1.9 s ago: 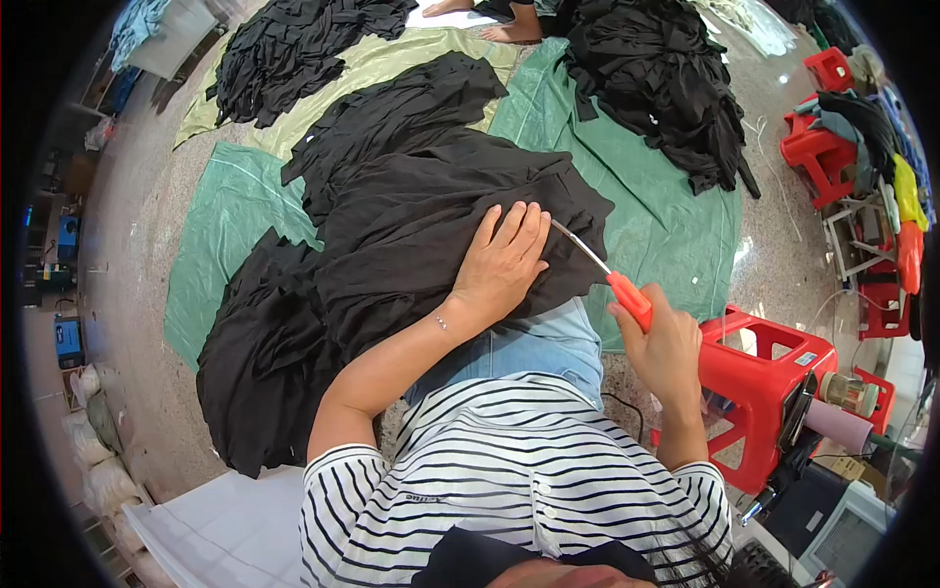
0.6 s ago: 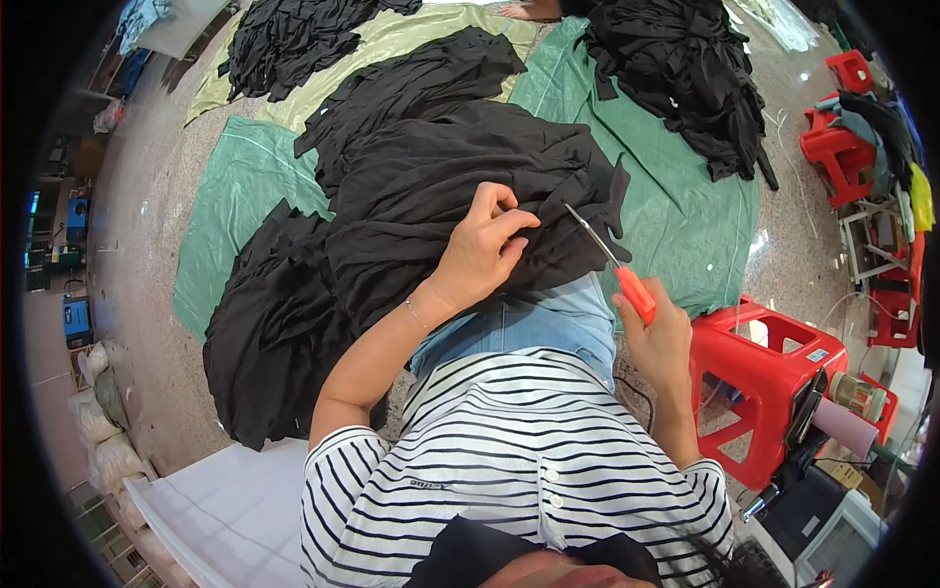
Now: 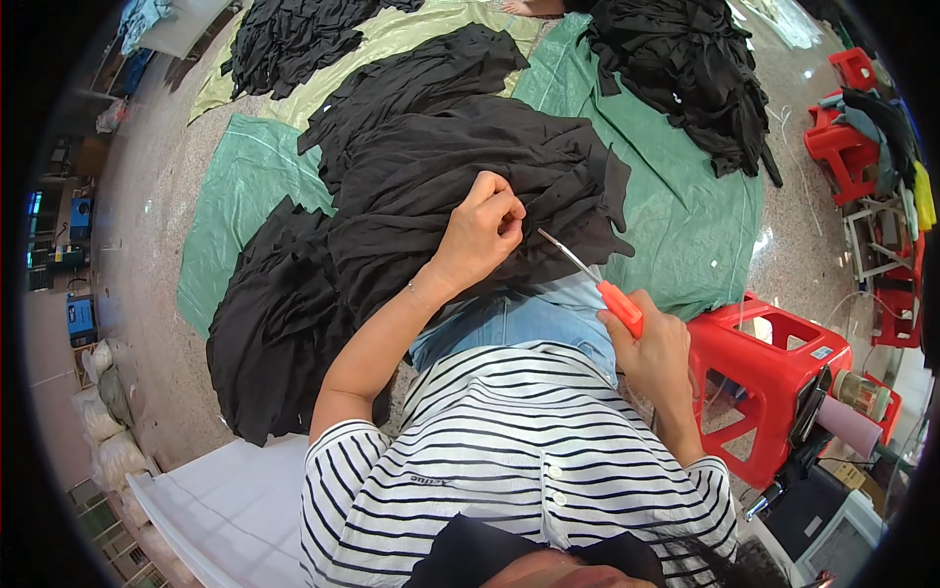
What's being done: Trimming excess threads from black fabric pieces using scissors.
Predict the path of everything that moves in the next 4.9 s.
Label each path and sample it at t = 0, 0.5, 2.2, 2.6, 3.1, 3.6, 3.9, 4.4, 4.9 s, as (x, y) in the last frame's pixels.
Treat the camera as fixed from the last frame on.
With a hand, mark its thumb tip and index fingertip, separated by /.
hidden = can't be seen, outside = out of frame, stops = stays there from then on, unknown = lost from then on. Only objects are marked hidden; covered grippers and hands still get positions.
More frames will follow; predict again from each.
red-handled thread trimmer: (607, 291) (615, 285) (679, 293) (689, 285) (651, 323) (701, 280) (702, 270) (699, 236) (633, 188)
black garment: (444, 198) (445, 193) (476, 202) (482, 203) (475, 184) (471, 187) (509, 182) (257, 299) (143, 462)
left hand: (513, 224)/(516, 214) (511, 216)/(513, 208) (592, 273)/(619, 243) (615, 265)/(649, 241) (517, 235)/(517, 224) (591, 216)/(620, 154) (539, 91)/(536, 84) (129, 326)/(141, 319) unknown
right hand: (602, 315)/(623, 311) (607, 309)/(626, 304) (657, 306)/(670, 306) (672, 298)/(684, 300) (639, 338)/(654, 327) (686, 292)/(696, 291) (686, 282)/(695, 280) (685, 247)/(695, 229) (620, 200)/(633, 187)

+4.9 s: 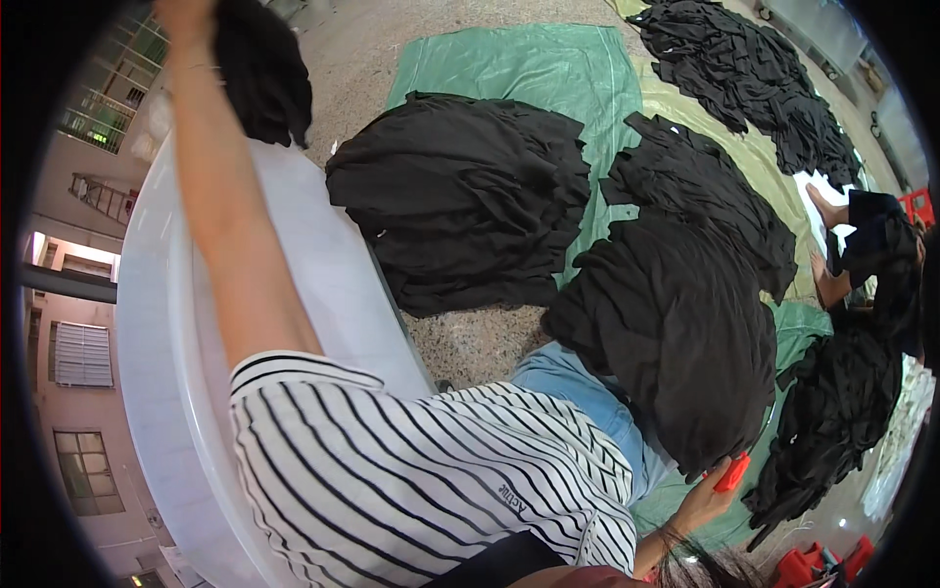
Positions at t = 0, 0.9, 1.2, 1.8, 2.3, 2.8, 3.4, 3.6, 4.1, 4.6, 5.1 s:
red-handled thread trimmer: (742, 460) (705, 479) (694, 465) (814, 587) hidden hidden (741, 468) (685, 490) (677, 481) (701, 484) (705, 492)
black garment: (683, 331) (683, 331) (676, 339) (745, 395) (767, 293) (752, 338) (690, 316) (681, 316) (684, 311) (686, 312) (652, 351)
right hand: (733, 457)/(739, 458) (686, 475)/(697, 477) (668, 468)/(704, 470) (811, 564)/(825, 581) unknown

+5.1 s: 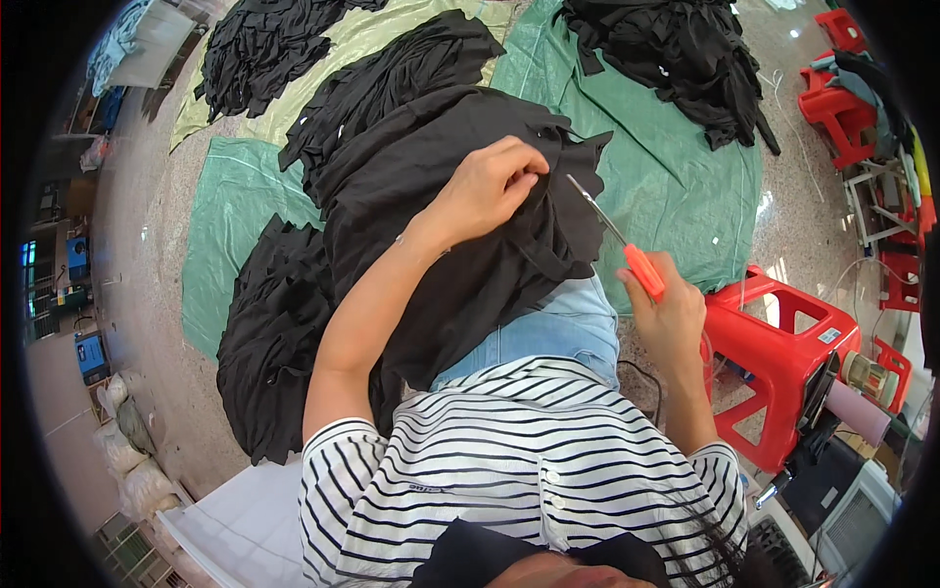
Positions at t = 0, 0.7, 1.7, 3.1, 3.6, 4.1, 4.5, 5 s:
red-handled thread trimmer: (632, 253) (653, 188) (632, 281) (701, 249) (678, 207) (636, 173) (652, 205) (653, 172)
black garment: (455, 257) (443, 247) (461, 251) (358, 184) (256, 314) (179, 473) hidden hidden
black garment: hidden hidden hidden (496, 184) (496, 184) (496, 184) (496, 184) (468, 207)
left hand: (530, 188)/(538, 171) (525, 188)/(510, 193) (535, 176)/(536, 180) (234, 200)/(260, 149) (173, 335)/(172, 319) unknown
right hand: (622, 272)/(643, 267) (644, 204)/(668, 193) (619, 296)/(652, 304) (684, 255)/(698, 257) (661, 216)/(674, 210) (623, 193)/(640, 188) (637, 221)/(652, 215) (637, 186)/(653, 177)

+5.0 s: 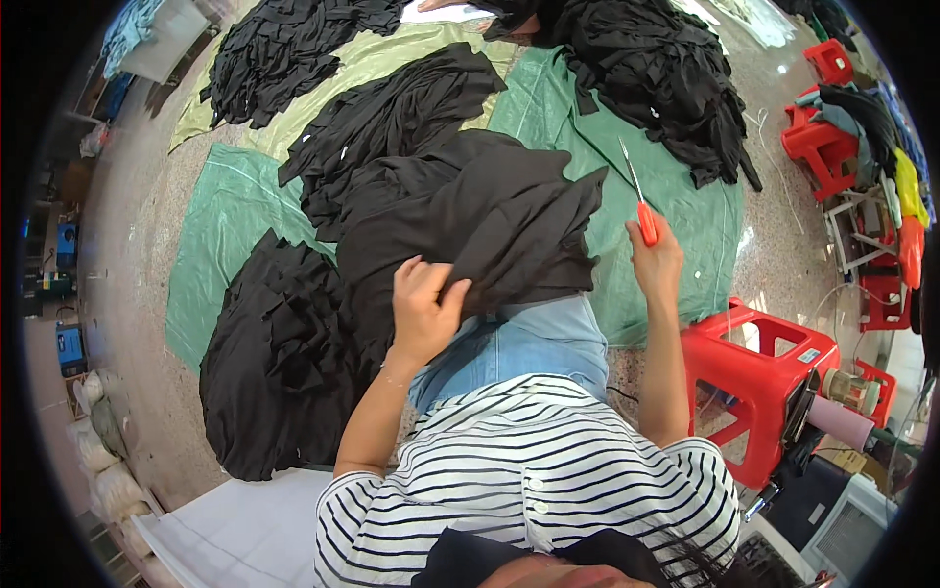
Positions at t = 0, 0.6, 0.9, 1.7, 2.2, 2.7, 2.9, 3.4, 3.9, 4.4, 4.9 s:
red-handled thread trimmer: (643, 209) (580, 124) (612, 206) (596, 262) (610, 257) (614, 225) (605, 217) (584, 189) (637, 252) (643, 270) (603, 277)
black garment: (467, 235) (431, 227) (428, 206) (426, 225) (432, 219) (457, 236) (459, 234) (459, 240) (454, 219) (470, 239) (459, 240)
left hand: (465, 283)/(454, 274) (298, 164)/(290, 159) (483, 222)/(483, 209) (518, 203)/(505, 195) (528, 206)/(518, 197) (512, 158)/(508, 145) (504, 164)/(502, 157) (501, 162)/(499, 155) (536, 213)/(536, 208) (559, 189)/(546, 177) (532, 166)/(517, 170)
right hand: (628, 221)/(643, 213) (566, 145)/(576, 138) (603, 229)/(617, 201) (588, 282)/(614, 283) (600, 274)/(622, 277) (606, 244)/(629, 243) (601, 237)/(628, 241) (582, 205)/(610, 213) (628, 267)/(643, 268) (632, 285)/(648, 285) (592, 294)/(619, 300)

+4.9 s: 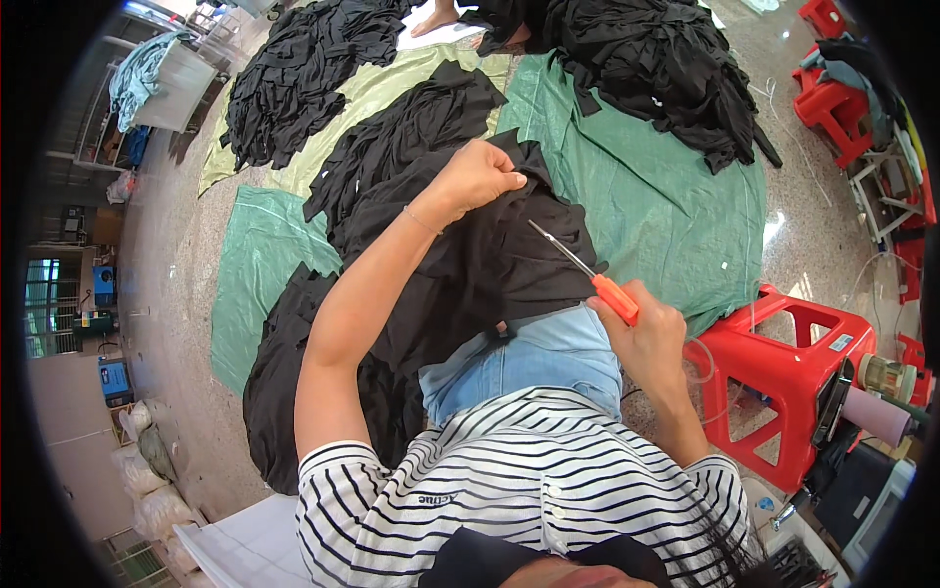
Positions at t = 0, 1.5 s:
red-handled thread trimmer: (601, 284) (635, 281)
black garment: (463, 262) (445, 223)
left hand: (523, 180)/(509, 186) (494, 259)/(486, 267)
right hand: (590, 303)/(621, 306) (619, 297)/(635, 288)

